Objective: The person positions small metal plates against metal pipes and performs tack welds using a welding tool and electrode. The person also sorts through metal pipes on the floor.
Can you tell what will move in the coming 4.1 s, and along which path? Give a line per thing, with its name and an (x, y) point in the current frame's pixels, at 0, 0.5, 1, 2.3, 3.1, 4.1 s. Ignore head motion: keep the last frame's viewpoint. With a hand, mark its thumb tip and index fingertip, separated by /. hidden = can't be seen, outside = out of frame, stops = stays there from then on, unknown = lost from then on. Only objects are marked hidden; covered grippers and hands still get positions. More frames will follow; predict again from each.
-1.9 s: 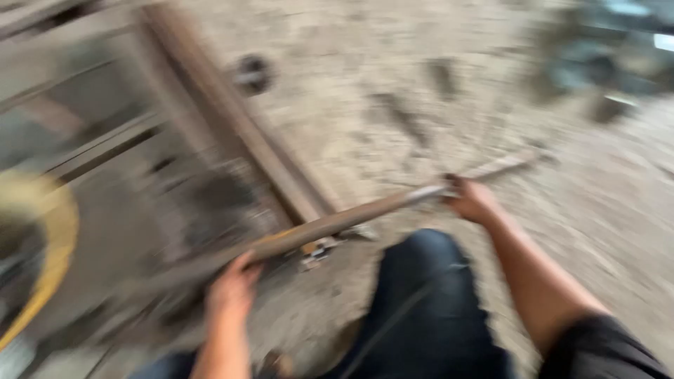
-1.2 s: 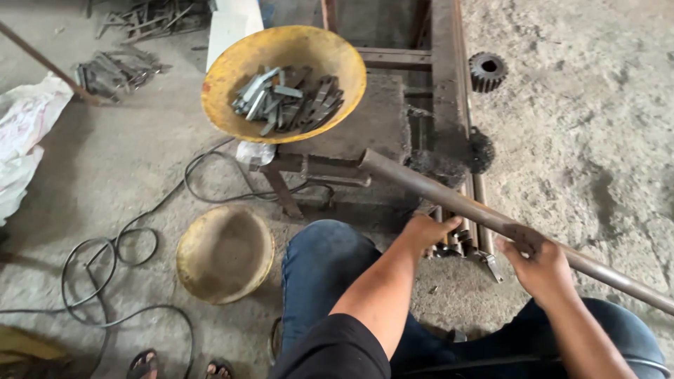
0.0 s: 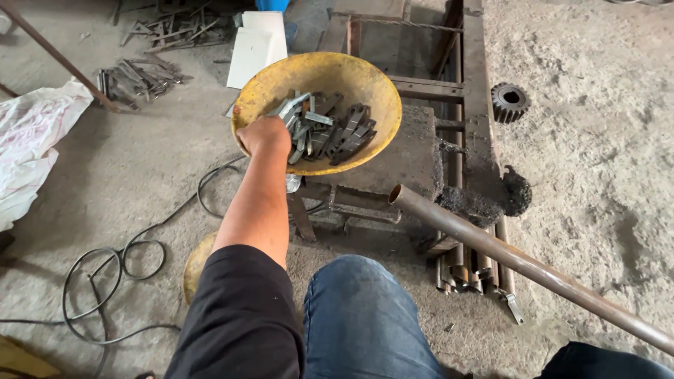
small silver metal plate: hidden (277, 113) (424, 162) (407, 192) hidden (414, 195)
black welding electrode holder with cable: hidden hidden outside (496, 255) (472, 269) (474, 266)
left hand: (274, 131)/(273, 131) (272, 127)/(269, 126) (398, 159)/(392, 163) (398, 205)/(399, 210) (400, 204)/(398, 211) (405, 206)/(405, 214)

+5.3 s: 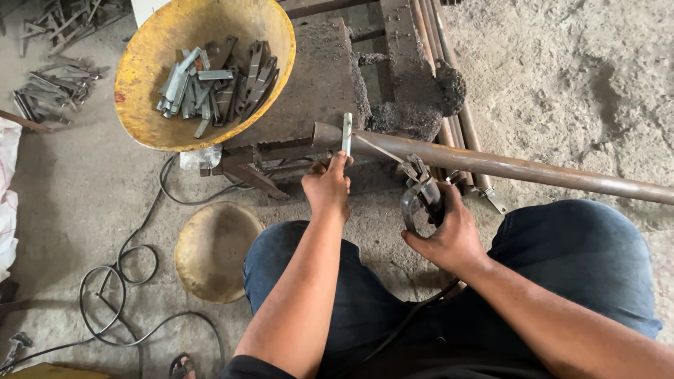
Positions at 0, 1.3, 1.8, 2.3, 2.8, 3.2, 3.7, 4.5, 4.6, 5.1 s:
black welding electrode holder with cable: (424, 194) (429, 184) (424, 191) (427, 192) (439, 155) (407, 161) (401, 161) (405, 150) (401, 156) (404, 161)
left hand: (341, 152)/(344, 160) (338, 142)/(342, 150) (342, 152)/(345, 160) (340, 154)/(345, 159) (368, 170)/(370, 174) (409, 222)/(404, 207) (409, 218)/(404, 207) stops
right hand: (405, 234)/(434, 181) (407, 223)/(439, 173) (405, 230)/(429, 181) (408, 224)/(434, 179) (416, 209)/(462, 150) (399, 209)/(424, 145) (394, 209)/(413, 147) (400, 201)/(422, 141) (396, 205)/(416, 143) (395, 207)/(411, 143)

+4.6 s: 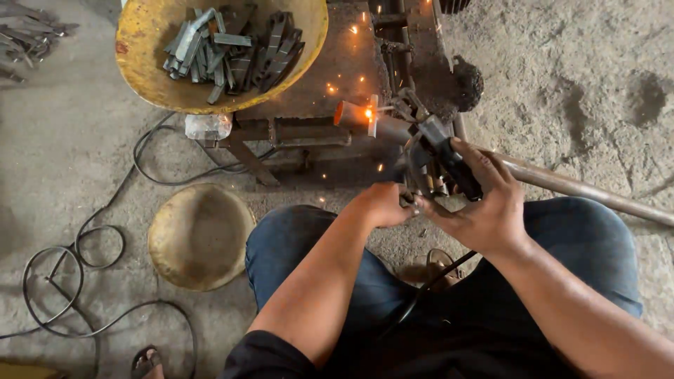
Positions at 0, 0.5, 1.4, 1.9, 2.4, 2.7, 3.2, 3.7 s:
long rusty steel pipe: (546, 179) (546, 179) (546, 179) (546, 179) (546, 179) (546, 179) (531, 188) (564, 189)
small silver metal plate: (373, 116) (373, 116) (373, 116) (373, 116) (373, 116) (373, 116) (335, 113) hidden
black welding electrode holder with cable: (438, 151) (441, 156) (436, 155) (653, 80) (642, 283) hidden hidden hidden
left hand: (417, 213)/(408, 202) (416, 212)/(411, 201) (418, 213)/(411, 201) (420, 229)/(406, 223) (449, 297)/(439, 285) (465, 272)/(456, 258) (467, 185)/(472, 155) (476, 170)/(480, 152)
right hand: (424, 199)/(458, 139) (421, 201)/(453, 139) (422, 204)/(452, 142) (598, 125)/(623, 114) (648, 286)/(634, 287) (570, 319)/(562, 303) (660, 334)/outside (649, 198)/(615, 201)

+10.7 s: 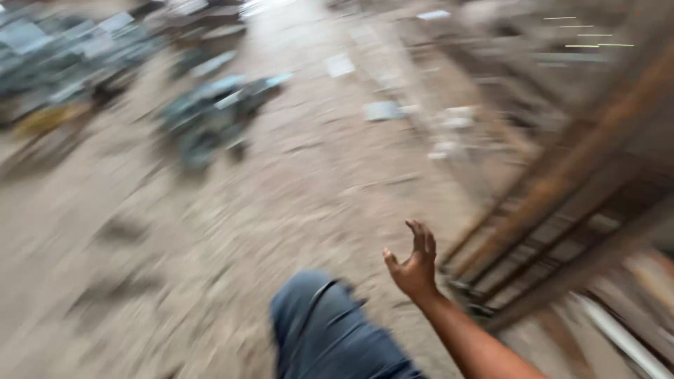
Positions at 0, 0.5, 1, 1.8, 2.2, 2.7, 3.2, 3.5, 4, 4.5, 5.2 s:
right hand: (389, 249)/(414, 223) outside/(184, 367) outside outside outside outside outside outside outside outside (182, 350)/(189, 351)

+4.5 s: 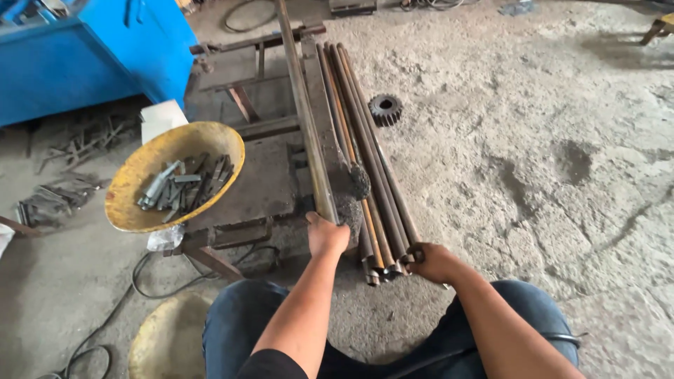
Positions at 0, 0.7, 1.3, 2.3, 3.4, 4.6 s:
black welding electrode holder with cable: hidden hidden hidden (482, 200) (455, 222) (443, 213)
long grey-brown steel pipe: (303, 105) (322, 140) (329, 175) (292, 147) stops
left hand: (344, 223)/(318, 216) (349, 224)/(346, 238) (353, 229)/(354, 231) (244, 222)/(246, 224) (195, 221)/(193, 216) (354, 263)/(355, 256)
right hand: (408, 270)/(409, 252) (624, 257)/(619, 264) (581, 343)/(566, 345) (483, 200)/(482, 199) (445, 235)/(453, 230) (427, 228)/(458, 205)

